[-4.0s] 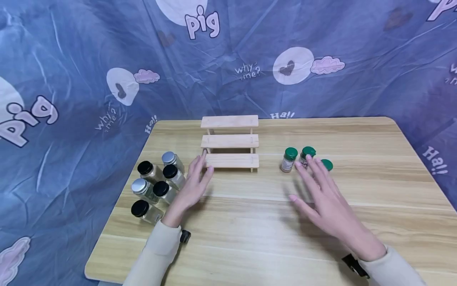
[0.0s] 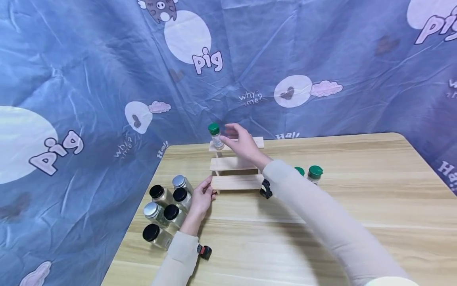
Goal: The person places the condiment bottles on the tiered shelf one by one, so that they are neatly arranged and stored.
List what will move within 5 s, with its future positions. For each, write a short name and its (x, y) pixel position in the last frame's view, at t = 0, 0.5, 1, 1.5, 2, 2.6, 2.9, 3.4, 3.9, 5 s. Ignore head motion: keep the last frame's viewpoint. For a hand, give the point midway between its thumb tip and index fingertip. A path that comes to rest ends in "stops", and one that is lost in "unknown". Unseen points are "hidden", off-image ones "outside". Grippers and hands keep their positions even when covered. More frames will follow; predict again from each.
green-capped spice bottle: (314, 174) (314, 174) (314, 174) (314, 177) (314, 177) (306, 141) (284, 131) (250, 127) (237, 133) (235, 133)
right hand: (227, 131) (265, 139) (319, 151) (323, 173) (320, 177) (312, 138) (289, 127) (252, 122) (239, 129) (280, 136)

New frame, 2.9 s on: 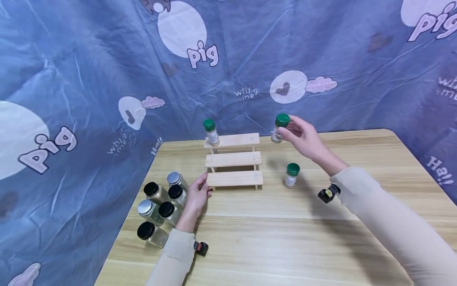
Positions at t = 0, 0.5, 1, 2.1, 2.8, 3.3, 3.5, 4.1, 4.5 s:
green-capped spice bottle: (280, 128) (245, 123) (232, 129) stops
green-capped spice bottle: (291, 175) (291, 175) (291, 175) (291, 175) (289, 175) (284, 172) (279, 161) (256, 128) (250, 126)
right hand: (285, 124) (248, 119) (235, 125) (276, 133) (298, 169) (291, 170) (285, 160) (261, 123) (254, 120)

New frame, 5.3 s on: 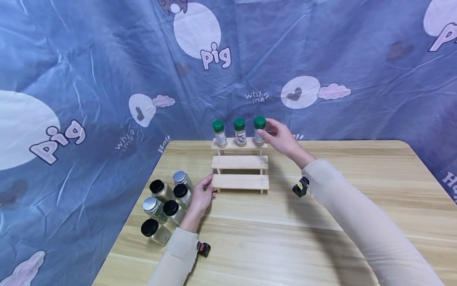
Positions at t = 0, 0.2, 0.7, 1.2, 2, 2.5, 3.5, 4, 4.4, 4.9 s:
black-lidded jar of tan spice: (156, 231) (156, 231) (156, 231) (156, 231) (156, 231) (156, 231) (159, 232) (177, 217) (209, 189) (246, 162)
left hand: (216, 181) (216, 180) (216, 180) (216, 180) (197, 199) (147, 233) (159, 234) (179, 222) (212, 192) (252, 162)
right hand: (264, 125) (270, 127) (278, 156) (271, 175) (271, 178) stops

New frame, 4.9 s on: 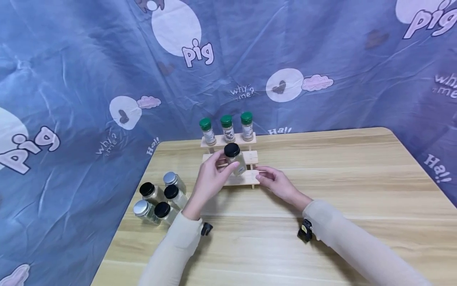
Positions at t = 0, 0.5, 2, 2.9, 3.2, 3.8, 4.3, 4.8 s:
black-lidded jar of tan spice: (235, 159) (249, 147) stops
black-lidded jar of pale powder: (166, 214) (166, 214) (166, 214) (166, 214) (170, 215) (174, 213) (193, 190) (218, 164)
left hand: (240, 158) (254, 146) (208, 159) (164, 203) (168, 210) (173, 209) (192, 185) (219, 158)

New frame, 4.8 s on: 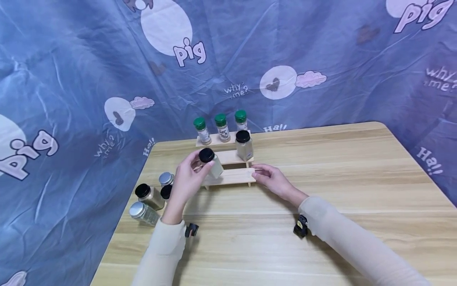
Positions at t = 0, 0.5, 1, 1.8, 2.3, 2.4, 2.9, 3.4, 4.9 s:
black-lidded jar of pale powder: (211, 163) (224, 151) stops
black-lidded jar of white powder: (167, 193) (167, 193) (167, 193) (167, 193) (167, 193) (167, 193) (172, 197) (172, 198) (200, 152)
left hand: (213, 157) (227, 146) (229, 142) (200, 150) (166, 176) (166, 180) (170, 191) (172, 194) (200, 147)

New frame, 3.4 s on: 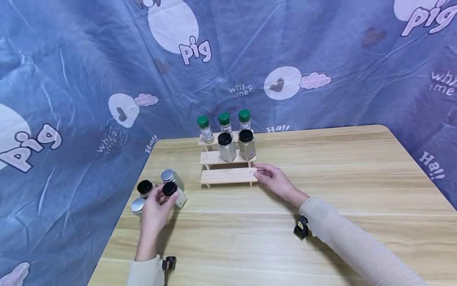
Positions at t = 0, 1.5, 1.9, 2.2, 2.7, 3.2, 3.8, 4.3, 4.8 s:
black-lidded jar of white powder: (175, 195) (204, 150) stops
silver-lidded jar of green herbs: (139, 207) (139, 207) (139, 207) (139, 207) (139, 207) (139, 207) (144, 207) (148, 206) (171, 196)
left hand: (174, 191) (204, 145) (206, 143) (196, 140) (152, 161) (137, 190) (146, 202) (146, 205) (167, 198)

